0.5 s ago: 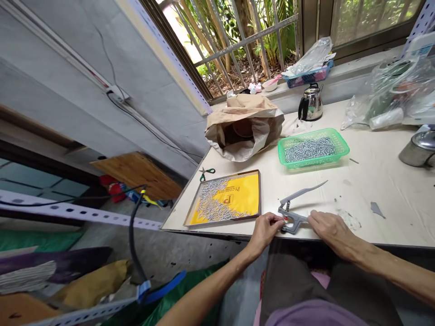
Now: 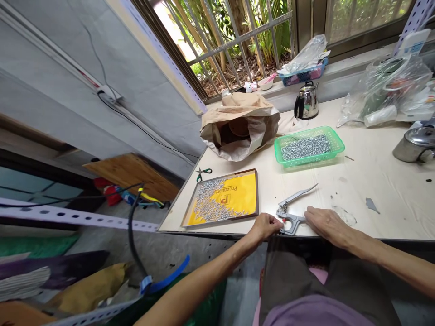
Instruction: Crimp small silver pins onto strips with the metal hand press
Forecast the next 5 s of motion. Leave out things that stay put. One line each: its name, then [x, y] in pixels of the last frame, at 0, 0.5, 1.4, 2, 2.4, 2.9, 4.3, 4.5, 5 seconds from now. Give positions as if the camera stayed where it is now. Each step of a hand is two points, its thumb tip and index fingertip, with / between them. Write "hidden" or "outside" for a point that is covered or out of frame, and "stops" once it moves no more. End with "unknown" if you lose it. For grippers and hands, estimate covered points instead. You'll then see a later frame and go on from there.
metal hand press pliers: [294, 215] [293, 215] [303, 212] [299, 210] [290, 212] stops
left hand: [285, 224]/[278, 231] [286, 224]/[277, 231] [310, 225]/[309, 200] [316, 219]/[312, 210] [320, 228]/[324, 229] [260, 218]/[265, 217] [281, 225]/[280, 229] stops
right hand: [311, 218]/[310, 225] [311, 224]/[301, 195] [318, 222]/[313, 206] [317, 219]/[313, 206] [311, 189]/[309, 191] [274, 202]/[272, 208] [311, 219]/[306, 229] [309, 219]/[305, 227] [308, 217]/[304, 224]

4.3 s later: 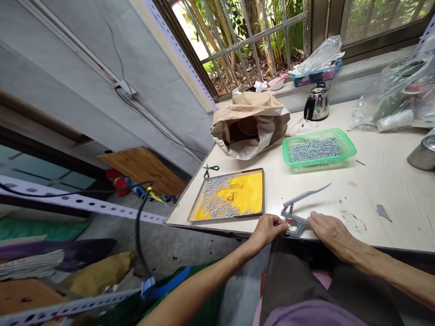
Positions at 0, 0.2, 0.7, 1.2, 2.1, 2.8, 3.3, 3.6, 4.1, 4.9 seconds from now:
metal hand press pliers: [298, 217] [296, 216] [297, 217] [296, 217] [297, 218] [306, 215] [300, 206] [297, 204] [305, 206] [299, 205]
yellow tray of silver pins: [228, 196] [228, 196] [228, 196] [228, 196] [228, 196] [228, 196] [228, 196] [228, 196] [228, 196] [237, 199]
left hand: [286, 226]/[285, 230] [288, 226]/[285, 231] [289, 227]/[283, 230] [291, 228]/[282, 231] [291, 226]/[282, 231] [321, 229]/[318, 215] [317, 219]/[320, 213] [321, 225]/[322, 228] [293, 218]/[298, 219] [201, 184]/[199, 186]
right hand: [318, 222]/[312, 232] [316, 222]/[312, 230] [314, 220]/[311, 227] [314, 222]/[309, 226] [313, 224]/[306, 201] [324, 224]/[321, 217] [322, 219]/[325, 210] [328, 192]/[327, 196] [287, 197]/[282, 205] [304, 186]/[302, 183]

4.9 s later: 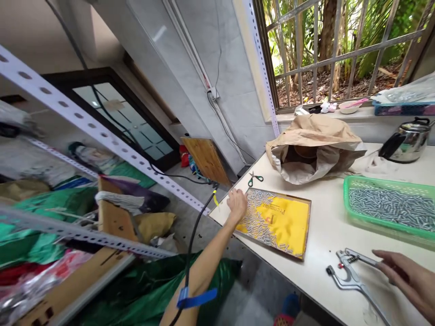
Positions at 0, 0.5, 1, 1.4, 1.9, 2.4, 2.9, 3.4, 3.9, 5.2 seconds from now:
metal hand press pliers: [355, 274] [359, 267] [359, 267] [359, 267] [359, 267] [359, 267] [358, 279] [351, 284] [348, 284] [357, 290]
left hand: [247, 193]/[243, 194] [237, 205]/[235, 207] [238, 209]/[238, 213] [265, 223]/[263, 209] [278, 208]/[279, 197] [287, 215]/[284, 219] [288, 219]/[291, 223] [348, 288]/[334, 287] [342, 300]/[335, 300] [376, 309]/[379, 282]
right hand: [373, 259]/[365, 248] [310, 236]/[304, 238] [316, 237]/[308, 235] [315, 237]/[307, 234] [313, 239]/[307, 236] [316, 240]/[311, 227] [383, 312]/[378, 315] [409, 323]/[390, 324] [398, 319]/[388, 324] [387, 304]/[382, 284]

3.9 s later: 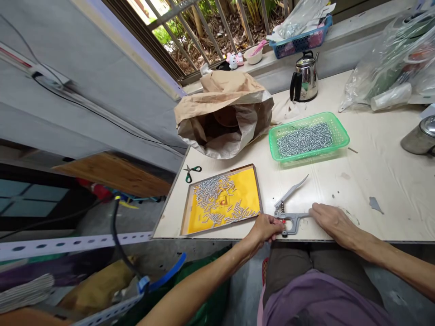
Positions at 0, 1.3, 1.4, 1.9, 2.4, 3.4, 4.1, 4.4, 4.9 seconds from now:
left hand: [288, 226]/[283, 229] [309, 217]/[307, 199] [306, 213]/[304, 207] [310, 221]/[315, 211] [314, 225]/[321, 222] [270, 214]/[272, 216] [285, 227]/[281, 234] [287, 228]/[281, 234] [295, 223]/[291, 212]
right hand: [318, 215]/[314, 221] [315, 209]/[310, 198] [315, 203]/[314, 207] [313, 194]/[313, 190] [271, 210]/[266, 199] [311, 214]/[309, 223] [315, 218]/[309, 223] [310, 221]/[297, 193] [310, 220]/[304, 204]

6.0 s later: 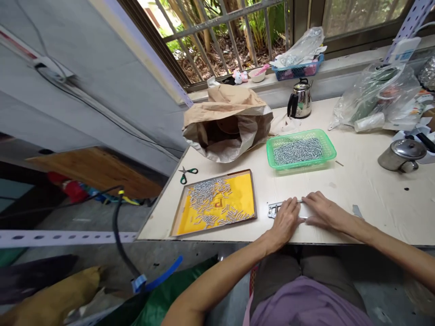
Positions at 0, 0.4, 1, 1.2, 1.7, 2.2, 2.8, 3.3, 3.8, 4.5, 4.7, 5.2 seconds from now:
metal hand press pliers: [287, 211] [281, 216] [284, 220] [284, 220] [286, 218] [285, 218] [285, 218] [284, 220] [283, 222] [293, 218] [292, 218] [289, 215]
left hand: [304, 218]/[304, 207] [314, 236]/[310, 217] [239, 208]/[241, 211] [240, 209]/[241, 216] [267, 222]/[270, 223] [265, 224]/[266, 227] [275, 226]/[273, 231] [279, 232]/[271, 238] [278, 232]/[272, 238] [298, 228]/[299, 205] [302, 227]/[300, 218] [301, 224]/[301, 211]
right hand: [305, 218]/[301, 203] [296, 190]/[295, 193] [271, 190]/[269, 194] [296, 158]/[290, 152] [301, 222]/[301, 228] [303, 222]/[299, 226] [302, 227]/[293, 224] [302, 226]/[297, 226] [301, 228]/[291, 202] [308, 229]/[302, 209] [308, 226]/[306, 218] [307, 226]/[302, 206]

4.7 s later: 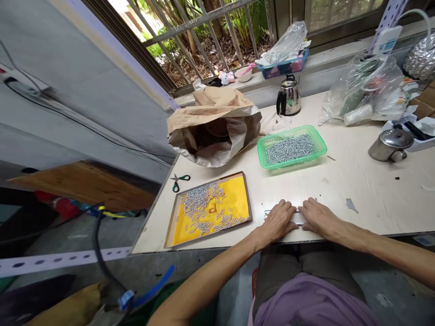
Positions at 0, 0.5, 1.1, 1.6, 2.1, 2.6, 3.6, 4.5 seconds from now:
metal hand press pliers: [287, 216] [284, 214] [274, 224] [277, 224] [277, 222] [278, 220] [279, 221] [284, 219]
left hand: [298, 225]/[295, 216] [297, 221]/[296, 209] [311, 247]/[311, 229] [222, 210]/[225, 210] [239, 213]/[241, 216] [272, 231]/[268, 237] [275, 234]/[266, 237] [290, 230]/[289, 209]
right hand: [304, 223]/[302, 215] [303, 223]/[297, 204] [274, 216]/[273, 217] [267, 174]/[265, 177] [291, 221]/[292, 225] [299, 226]/[295, 233] [296, 224]/[294, 229] [296, 226]/[284, 201]

